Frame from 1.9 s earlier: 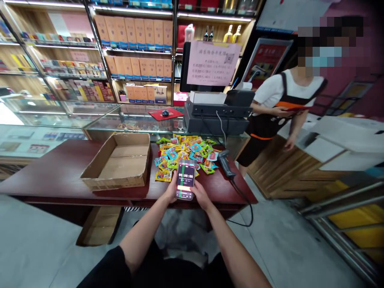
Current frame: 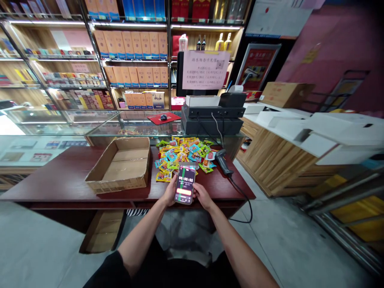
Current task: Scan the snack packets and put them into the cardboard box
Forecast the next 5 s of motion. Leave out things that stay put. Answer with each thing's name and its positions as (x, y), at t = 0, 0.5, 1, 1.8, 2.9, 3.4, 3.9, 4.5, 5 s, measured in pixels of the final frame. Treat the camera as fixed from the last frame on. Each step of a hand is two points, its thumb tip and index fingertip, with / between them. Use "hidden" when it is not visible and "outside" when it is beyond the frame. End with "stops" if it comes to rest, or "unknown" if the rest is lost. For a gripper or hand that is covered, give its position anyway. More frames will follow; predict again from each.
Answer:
smartphone: (185, 185) (188, 229) (188, 207) (185, 204) stops
dark gray barcode scanner: (222, 162) hidden hidden hidden (222, 159) (227, 158) (214, 164) (195, 174) (196, 173)
small yellow snack packet: hidden hidden hidden hidden hidden hidden (170, 159) (176, 166) (176, 165)
left hand: (178, 175)/(192, 178) (186, 215)/(195, 230) (180, 201)/(187, 203) (167, 217)/(170, 217) (178, 170)/(176, 165) (182, 161)/(180, 159) (169, 155)/(172, 161) (180, 166)/(175, 165) (182, 166)/(176, 164)
right hand: (192, 183)/(189, 190) (223, 171)/(219, 167) (207, 154)/(195, 143) (193, 146)/(177, 142) (221, 166)/(226, 160) (221, 160)/(223, 160) unknown

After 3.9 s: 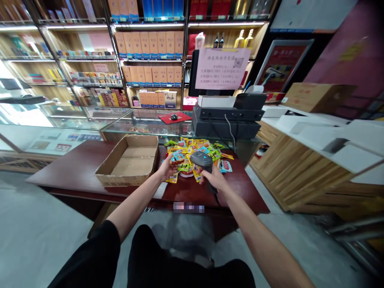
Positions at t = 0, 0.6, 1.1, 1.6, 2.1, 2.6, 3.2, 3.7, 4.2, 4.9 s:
dark gray barcode scanner: (224, 169) (202, 178) (203, 178) (205, 177) (193, 169) (195, 168) (208, 172) (209, 170) (200, 146) (187, 144)
small yellow snack packet: (177, 160) (182, 167) (183, 167) (183, 165) (144, 148) (144, 156) (143, 166) stops
green snack packet: hidden hidden hidden hidden hidden hidden hidden (183, 163) (179, 146) (172, 140)
left hand: (176, 156)/(179, 162) (187, 168)/(181, 166) (189, 169)/(183, 166) (189, 167)/(183, 164) (146, 148)/(142, 148) (155, 151)/(151, 150) (178, 166)/(183, 161) (184, 170)/(185, 164) (183, 148)/(178, 146) (172, 138)/(170, 139)

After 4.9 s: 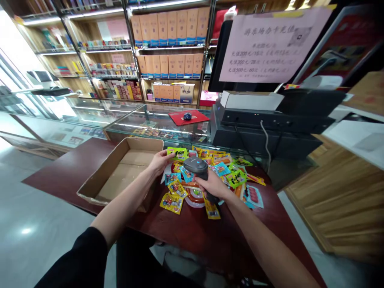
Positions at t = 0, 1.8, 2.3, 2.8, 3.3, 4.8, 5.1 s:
dark gray barcode scanner: (197, 169) (200, 169) (203, 166) (206, 164) (209, 165) (206, 167) (206, 167)
green snack packet: (178, 153) (181, 155) (138, 154) (150, 170) stops
blue snack packet: (187, 174) (187, 174) (187, 174) (187, 174) (189, 171) (188, 159) (187, 159)
left hand: (178, 153)/(175, 152) (183, 154)/(179, 153) (136, 153)/(135, 151) (172, 157)/(168, 155) (189, 175)/(182, 167) (190, 160)/(187, 158) (190, 163)/(187, 157)
right hand: (193, 179)/(196, 179) (196, 177)/(198, 178) (196, 177)/(199, 178) (200, 175)/(203, 177) (204, 174)/(208, 177) (203, 177)/(206, 178) (202, 178)/(207, 179)

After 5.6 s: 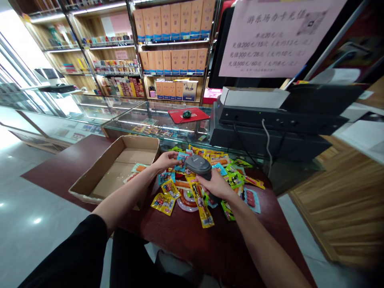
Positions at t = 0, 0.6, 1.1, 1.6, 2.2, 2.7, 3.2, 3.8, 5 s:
dark gray barcode scanner: (200, 168) (201, 166) (197, 170) (215, 161) (218, 161) (212, 163) (207, 166) (208, 165) (211, 164)
blue snack packet: (182, 159) (166, 154) (132, 178) stops
long yellow sausage packet: hidden hidden (182, 169) (182, 169) (182, 169) (180, 168) (177, 155) (182, 160) (184, 159)
left hand: (183, 165)/(182, 158) (168, 157)/(166, 149) (126, 160)/(127, 155) (181, 162)/(179, 155) (189, 166)/(193, 162) (181, 162)/(181, 158) (179, 155)/(177, 149) (184, 159)/(181, 155) (185, 157)/(182, 153)
right hand: (195, 178)/(199, 181) (195, 178)/(199, 180) (191, 181)/(198, 186) (207, 171)/(212, 172) (211, 171)/(217, 173) (206, 174)/(212, 178) (200, 179)/(206, 181) (201, 177)/(207, 180) (203, 175)/(206, 178)

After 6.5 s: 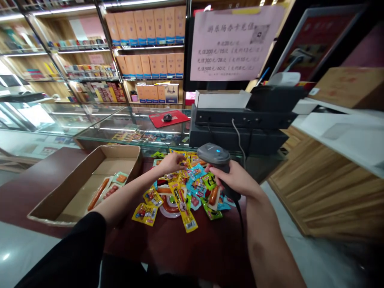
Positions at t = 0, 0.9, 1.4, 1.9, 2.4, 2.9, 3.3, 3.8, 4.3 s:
dark gray barcode scanner: (215, 158) (186, 170) (178, 175) (178, 175) (177, 175) (177, 175) (175, 177) (191, 168) (211, 161)
yellow snack packet: (183, 162) (156, 163) (152, 165) (154, 165) (154, 166) (148, 159) (103, 196) hidden hidden
left hand: (185, 169)/(186, 162) (156, 166)/(152, 161) (150, 167)/(147, 163) (152, 167)/(148, 165) (151, 168)/(148, 165) (145, 160)/(141, 157) (99, 166)/(99, 163) (145, 163)/(144, 160) (186, 174)/(182, 169)
right hand: (207, 170)/(209, 171) (182, 184)/(186, 182) (174, 187)/(175, 186) (174, 188)/(175, 184) (174, 188)/(176, 186) (173, 189)/(178, 186) (170, 192)/(178, 188) (184, 182)/(194, 184) (205, 172)/(211, 174)

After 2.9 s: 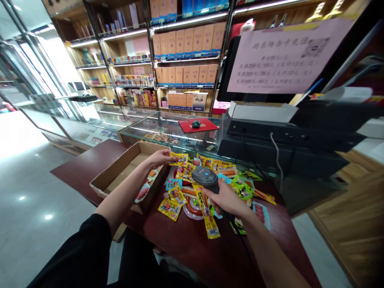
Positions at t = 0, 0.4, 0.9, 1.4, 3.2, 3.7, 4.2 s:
dark gray barcode scanner: (206, 179) (204, 181) (222, 174) (245, 172) (203, 183) stops
yellow snack packet: (179, 159) (139, 184) hidden hidden hidden hidden hidden
blue snack packet: (229, 180) (229, 180) (229, 180) (229, 180) (183, 171) stops
left hand: (177, 160)/(172, 157) (141, 158)/(139, 156) (178, 163)/(175, 160) (213, 181)/(208, 175) (182, 170)/(176, 167) (182, 171)/(176, 167) (179, 168)/(174, 164)
right hand: (201, 191)/(206, 190) (199, 193)/(206, 191) (214, 186)/(224, 191) (236, 182)/(243, 185) (201, 194)/(198, 189) (201, 194)/(199, 190) (200, 194)/(201, 192)

